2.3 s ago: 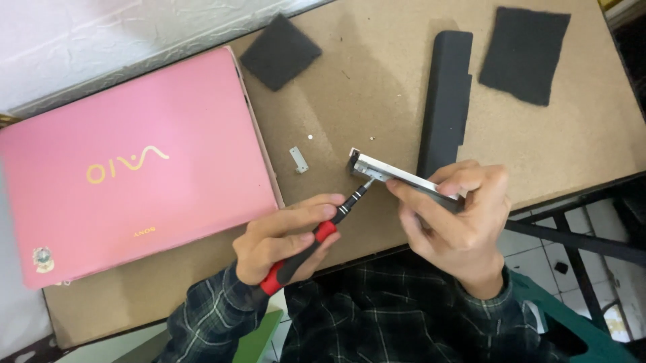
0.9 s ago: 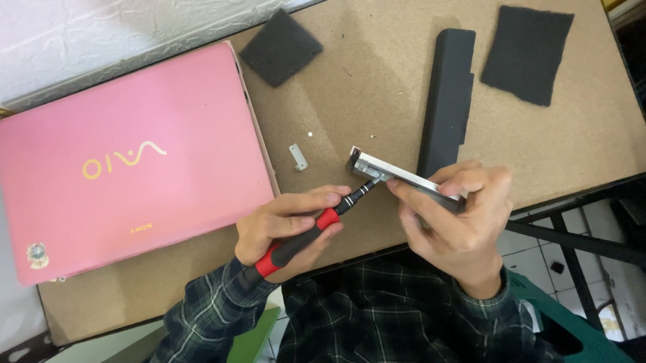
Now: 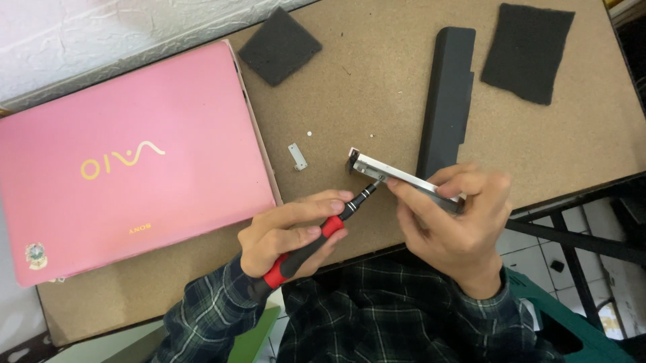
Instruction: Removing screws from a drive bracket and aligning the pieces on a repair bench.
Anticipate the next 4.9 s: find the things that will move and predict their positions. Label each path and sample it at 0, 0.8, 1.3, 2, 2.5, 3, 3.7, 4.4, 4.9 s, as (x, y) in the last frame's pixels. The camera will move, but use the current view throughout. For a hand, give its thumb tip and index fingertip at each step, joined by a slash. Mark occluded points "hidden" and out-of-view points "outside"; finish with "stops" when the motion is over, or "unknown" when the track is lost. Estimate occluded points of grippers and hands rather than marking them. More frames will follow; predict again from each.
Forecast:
red and black screwdriver: (317, 241) (324, 248) (255, 252) (345, 227) (342, 229) (351, 228) (349, 230) (368, 234) (387, 239)
left hand: (349, 234)/(319, 234) (349, 240)/(331, 245) (293, 237)/(280, 232) (362, 188)/(377, 182) (355, 186)/(373, 181) (371, 193)/(378, 180) (354, 184)/(377, 177) (361, 192)/(381, 177) (374, 195)/(388, 178)
right hand: (403, 181)/(400, 182) (404, 181)/(394, 173) (403, 185)/(395, 172) (408, 189)/(398, 176) stops

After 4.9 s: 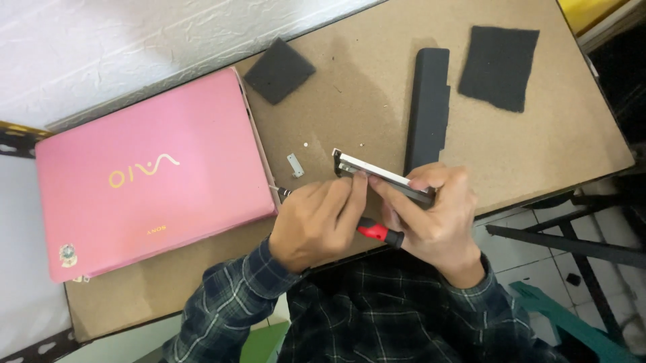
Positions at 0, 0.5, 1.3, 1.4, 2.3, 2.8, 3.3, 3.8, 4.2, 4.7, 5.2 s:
red and black screwdriver: (362, 225) (338, 220) (336, 222) (336, 221) (332, 220) (337, 222) (331, 223) (336, 219) (336, 219) (265, 196) (264, 178)
left hand: (350, 187)/(362, 173) (349, 187)/(359, 177) (334, 182)/(355, 174) (343, 186)/(358, 175) (339, 186)/(350, 177) (346, 190)/(361, 179) (347, 191)/(357, 182) (346, 188)/(358, 178) (344, 187)/(357, 179) (271, 207)/(313, 178) (293, 183)/(270, 161)

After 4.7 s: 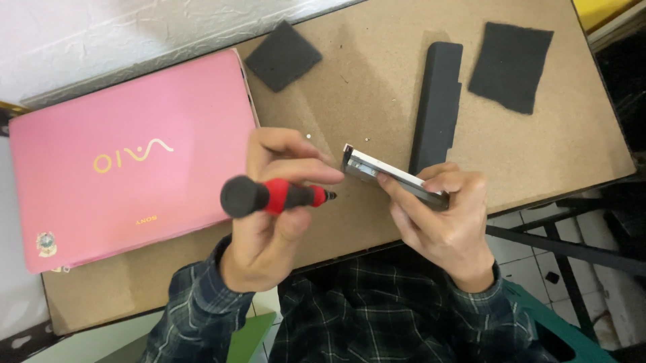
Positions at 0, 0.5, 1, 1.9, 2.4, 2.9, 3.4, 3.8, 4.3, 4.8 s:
red and black screwdriver: (286, 196) (280, 174) (293, 185) (298, 186) (291, 176) (280, 133) (301, 146) (257, 135) (361, 210) (368, 198)
left hand: (296, 210)/(335, 177) (311, 180)/(288, 155) (331, 193)/(310, 168) (334, 193)/(314, 169) (325, 188)/(302, 159) (280, 123)/(274, 125) (311, 144)/(301, 135) (260, 128)/(267, 128) (381, 203)/(372, 191) (371, 203)/(366, 212)
right hand: (399, 182)/(391, 172) (396, 186)/(390, 173) (394, 178)/(388, 175) (394, 183)/(388, 175) (393, 180)/(391, 173) (392, 178)/(391, 175) (384, 186)/(389, 172) (389, 182)/(392, 179) (386, 191)/(395, 179) (393, 185)/(396, 194)

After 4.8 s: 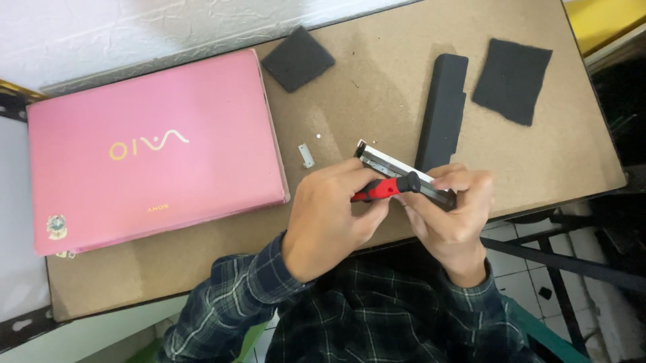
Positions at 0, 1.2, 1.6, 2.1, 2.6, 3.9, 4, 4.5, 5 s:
red and black screwdriver: (380, 190) (355, 188) (359, 196) (328, 190) (310, 183) (317, 176) (316, 176) (297, 175) (301, 179)
left hand: (382, 194)/(377, 203) (389, 187)/(390, 182) (388, 192)/(393, 193) (334, 188)/(374, 175) (326, 180)/(328, 172) (324, 167)/(330, 169) (324, 169)/(329, 168) (304, 167)/(310, 165) (316, 173)/(317, 171)

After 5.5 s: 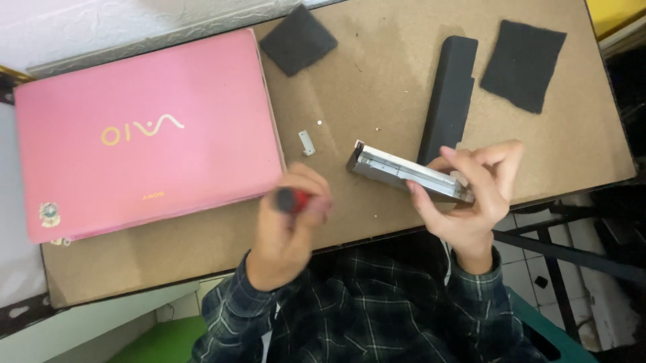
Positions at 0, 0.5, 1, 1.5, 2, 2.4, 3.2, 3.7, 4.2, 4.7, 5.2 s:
red and black screwdriver: (300, 202) (372, 232) (350, 212) (317, 190) (320, 206) (317, 211) (347, 206) (352, 207) (327, 171) (323, 184) (341, 203)
slim silver optical drive: (411, 174) (409, 174) (412, 175) (410, 172) (408, 172) (410, 175) (404, 181) (405, 179) (399, 174) stops
left hand: (321, 196)/(327, 207) (365, 224)/(374, 219) (368, 216)/(371, 205) (355, 198)/(357, 192) (368, 225)/(364, 211) (379, 222)/(356, 199) (395, 205)/(373, 182) (391, 206)/(375, 174) (361, 166)/(358, 141) (363, 166)/(348, 138) (379, 191)/(378, 182)
right hand: (413, 176)/(445, 146) (404, 179)/(447, 148) (411, 178)/(448, 151) (413, 179)/(449, 157) (412, 176)/(444, 154) (417, 179)/(429, 187) (401, 200)/(400, 201) (397, 199)/(401, 207) (402, 186)/(403, 194) (396, 173)/(393, 181) (394, 182)/(391, 185)

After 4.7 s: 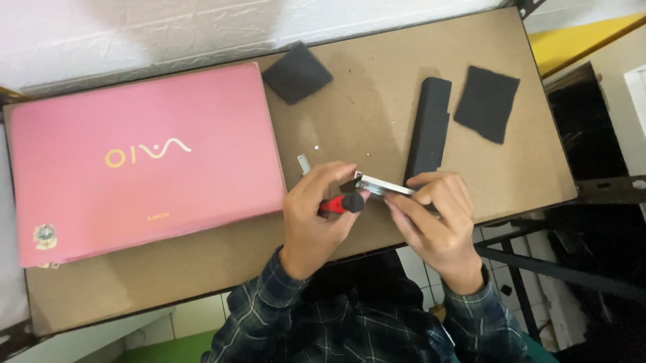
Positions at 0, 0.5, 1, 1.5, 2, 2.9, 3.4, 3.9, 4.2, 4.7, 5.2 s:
red and black screwdriver: (333, 206) (350, 223) (359, 221) (352, 216) (354, 216) (350, 215) (346, 196) (337, 194) stops
slim silver optical drive: (396, 193) (394, 195) (386, 196) (390, 197) (391, 196) (390, 195) (391, 188) (382, 185) (378, 186) (377, 188) (385, 189)
left hand: (368, 190)/(356, 167) (382, 212)/(382, 204) (372, 222)/(377, 214) (370, 220)/(377, 221) (375, 219)/(380, 221) (379, 211)/(381, 220) (365, 198)/(360, 164) (359, 193)/(356, 165) (353, 195)/(355, 171) stops
right hand: (393, 195)/(391, 203) (392, 204)/(390, 206) (391, 210)/(393, 214) (386, 209)/(388, 211) (387, 210)/(389, 209) (385, 205)/(393, 208) (395, 193)/(394, 204) (391, 191)/(379, 198) (379, 176)/(377, 197) (379, 182)/(375, 197) (387, 195)/(382, 203)

